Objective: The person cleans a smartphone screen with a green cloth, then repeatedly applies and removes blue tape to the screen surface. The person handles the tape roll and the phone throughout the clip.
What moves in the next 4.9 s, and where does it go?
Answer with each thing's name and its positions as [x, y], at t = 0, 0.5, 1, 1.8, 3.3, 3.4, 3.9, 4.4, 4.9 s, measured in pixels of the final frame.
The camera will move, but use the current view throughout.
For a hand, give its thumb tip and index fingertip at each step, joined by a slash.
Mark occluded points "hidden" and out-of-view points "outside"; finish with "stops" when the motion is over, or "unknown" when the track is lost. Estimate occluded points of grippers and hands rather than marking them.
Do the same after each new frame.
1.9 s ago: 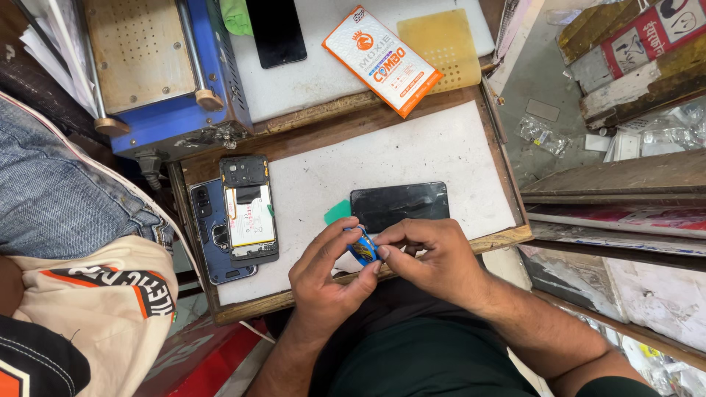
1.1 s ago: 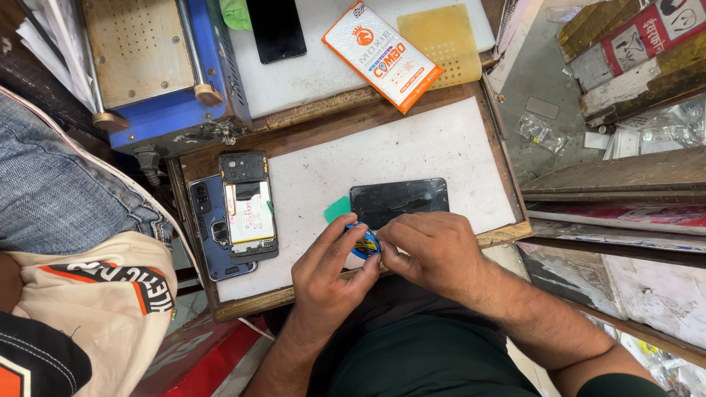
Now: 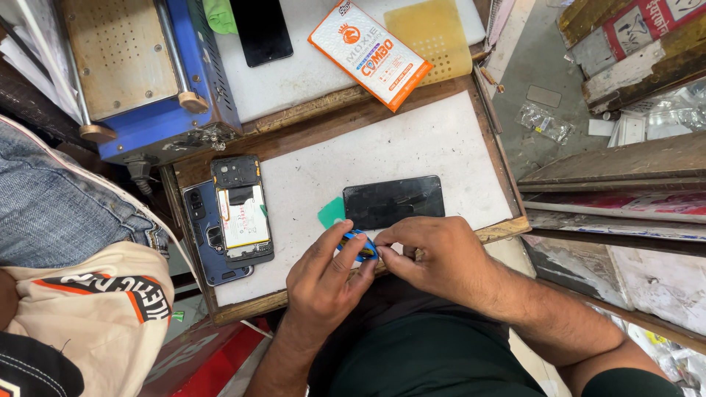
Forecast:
blue tape roll: [359, 246] [355, 245] [348, 241] [308, 234] [327, 214] [322, 205] [325, 207] [336, 223] [337, 224]
left hand: [372, 256]/[360, 233] [371, 256]/[360, 238] [358, 254]/[341, 225] [315, 237]/[315, 224] [341, 208]/[342, 189] [338, 206]/[343, 187] [340, 210]/[345, 188] [368, 239]/[349, 193] [370, 239]/[349, 204]
right hand: [381, 254]/[377, 239] [378, 251]/[377, 241] [413, 256]/[413, 256] [422, 214]/[415, 202] [370, 177]/[366, 174] [371, 182]/[367, 177] [374, 183]/[373, 178] [379, 183]/[380, 181] [393, 185]/[383, 181]

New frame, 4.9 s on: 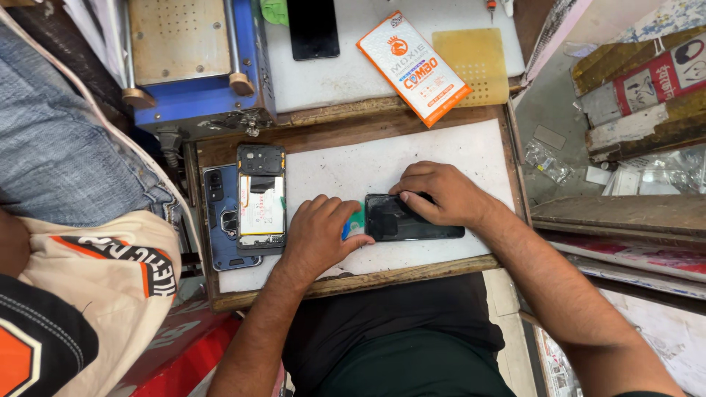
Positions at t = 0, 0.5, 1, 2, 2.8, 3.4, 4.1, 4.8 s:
black smartphone with cracked screen: [414, 216] [413, 217] [410, 214] [404, 212] [402, 212] stops
left hand: [372, 247]/[358, 210] [371, 244]/[357, 208] [365, 240]/[353, 210] [367, 235]/[352, 207] [365, 232]/[350, 213] [365, 229]/[352, 204] stops
right hand: [405, 198]/[395, 193] [398, 193]/[406, 191] [399, 187]/[402, 184] [402, 187]/[407, 186] [401, 185]/[407, 184] [408, 186]/[418, 191] stops

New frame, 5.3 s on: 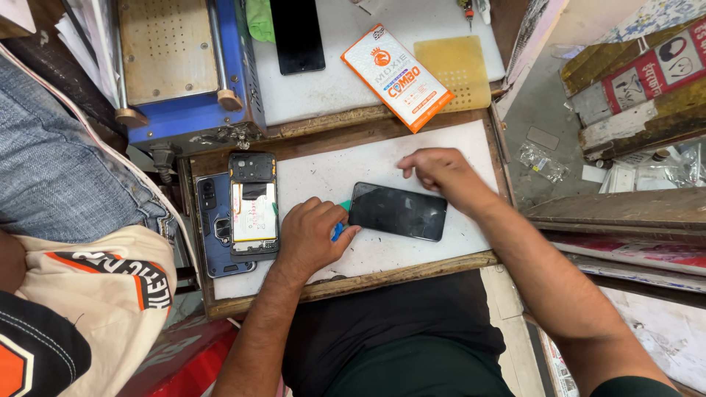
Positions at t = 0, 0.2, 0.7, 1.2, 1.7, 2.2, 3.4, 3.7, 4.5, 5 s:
left hand: [359, 233]/[343, 222] [360, 233]/[344, 222] [362, 233]/[345, 221] [361, 229]/[342, 219] [361, 230]/[350, 210] [361, 228]/[348, 210] [360, 228]/[343, 225] [358, 224]/[343, 218] [356, 222]/[338, 222] [357, 223]/[344, 205]
right hand: [411, 157]/[397, 170] [393, 181]/[394, 176] [433, 150]/[428, 177] [392, 185]/[410, 187] [408, 189]/[422, 194] [411, 187]/[423, 191] [403, 183]/[416, 187] [411, 186]/[423, 190] [409, 183]/[418, 188] [403, 178]/[414, 185]

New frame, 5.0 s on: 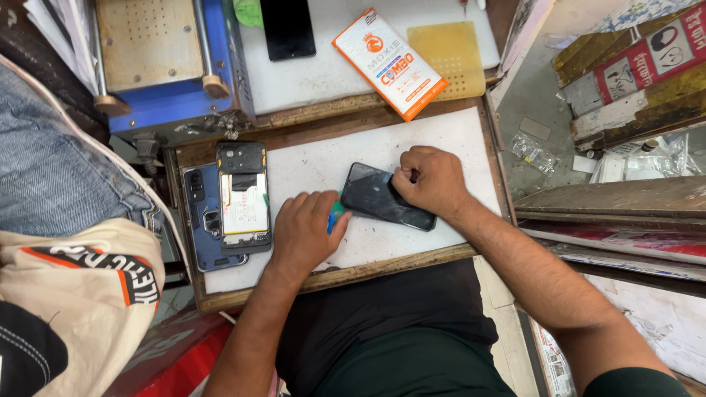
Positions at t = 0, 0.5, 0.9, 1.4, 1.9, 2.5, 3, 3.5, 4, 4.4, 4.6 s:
blue tape roll: [330, 222] hidden hidden hidden [329, 195] [320, 218] [281, 258] [293, 258] [306, 258] stops
left hand: [350, 215]/[337, 196] [384, 219]/[377, 164] [383, 225]/[371, 167] [387, 226]/[374, 169] [346, 209]/[341, 177] [338, 214]/[337, 191] [301, 263]/[301, 251] [338, 234]/[326, 205] [370, 218]/[363, 156] [371, 220]/[366, 162] [374, 224]/[367, 166]
right hand: [397, 169]/[408, 176] [401, 157]/[406, 157] [407, 179]/[427, 183] [466, 196]/[484, 204] [369, 216]/[375, 166] [354, 211]/[365, 160] [353, 209]/[366, 157] [431, 141]/[413, 150] [417, 164]/[431, 162] [387, 134]/[388, 147] [390, 170]/[419, 173]

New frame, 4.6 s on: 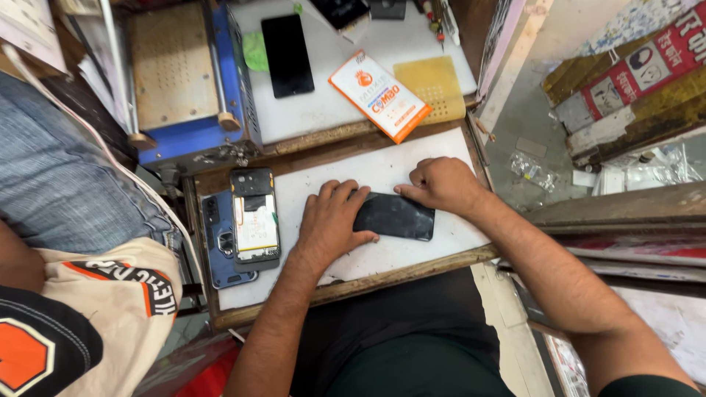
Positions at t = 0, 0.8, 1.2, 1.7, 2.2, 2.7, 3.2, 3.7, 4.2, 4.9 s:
black smartphone with cracked screen: [389, 215] [394, 223] [393, 222] [392, 221] [389, 217] [380, 216] [367, 236] [367, 236] [367, 236] [369, 244]
small flat green cloth: [336, 221] [336, 221] [336, 221] [336, 221] [336, 221] [336, 221] [336, 221] [336, 221] [349, 220] [396, 198]
left hand: [377, 242]/[368, 187] [378, 251]/[368, 196] [377, 253]/[367, 197] [339, 243]/[329, 223] [388, 267]/[374, 235] [367, 217]/[359, 195] [325, 203]/[325, 186] [341, 215]/[332, 214] [342, 223]/[336, 217] [391, 204]/[394, 195]
right hand: [388, 189]/[416, 191] [462, 217]/[479, 219] [524, 236]/[546, 241] [600, 186]/[602, 183] [388, 239]/[372, 190] [379, 211]/[381, 192] [437, 187]/[433, 175] [612, 183]/[620, 157] [468, 216]/[469, 195] [391, 256]/[400, 218]

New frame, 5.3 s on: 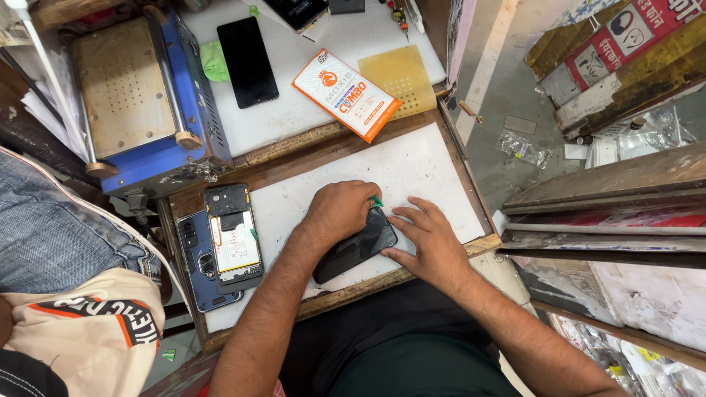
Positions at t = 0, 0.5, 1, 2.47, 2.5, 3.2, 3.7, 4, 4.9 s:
blue tape roll: hidden hidden hidden [294, 269] [295, 270] [322, 289] [334, 273] [339, 265] [386, 247]
left hand: [375, 202]/[378, 199] [375, 203]/[378, 199] [374, 203]/[377, 201] [314, 269]/[290, 260] [315, 271]/[292, 264] [330, 289]/[320, 263] [337, 278]/[322, 254] [344, 270]/[321, 247] [375, 274]/[362, 261]
right hand: [381, 256]/[386, 215] [383, 256]/[387, 217] [382, 257]/[387, 217] [391, 247]/[388, 219] [389, 248]/[383, 221] [385, 256]/[383, 265] [376, 270]/[378, 268] [377, 251]/[377, 244] [411, 241]/[397, 235]

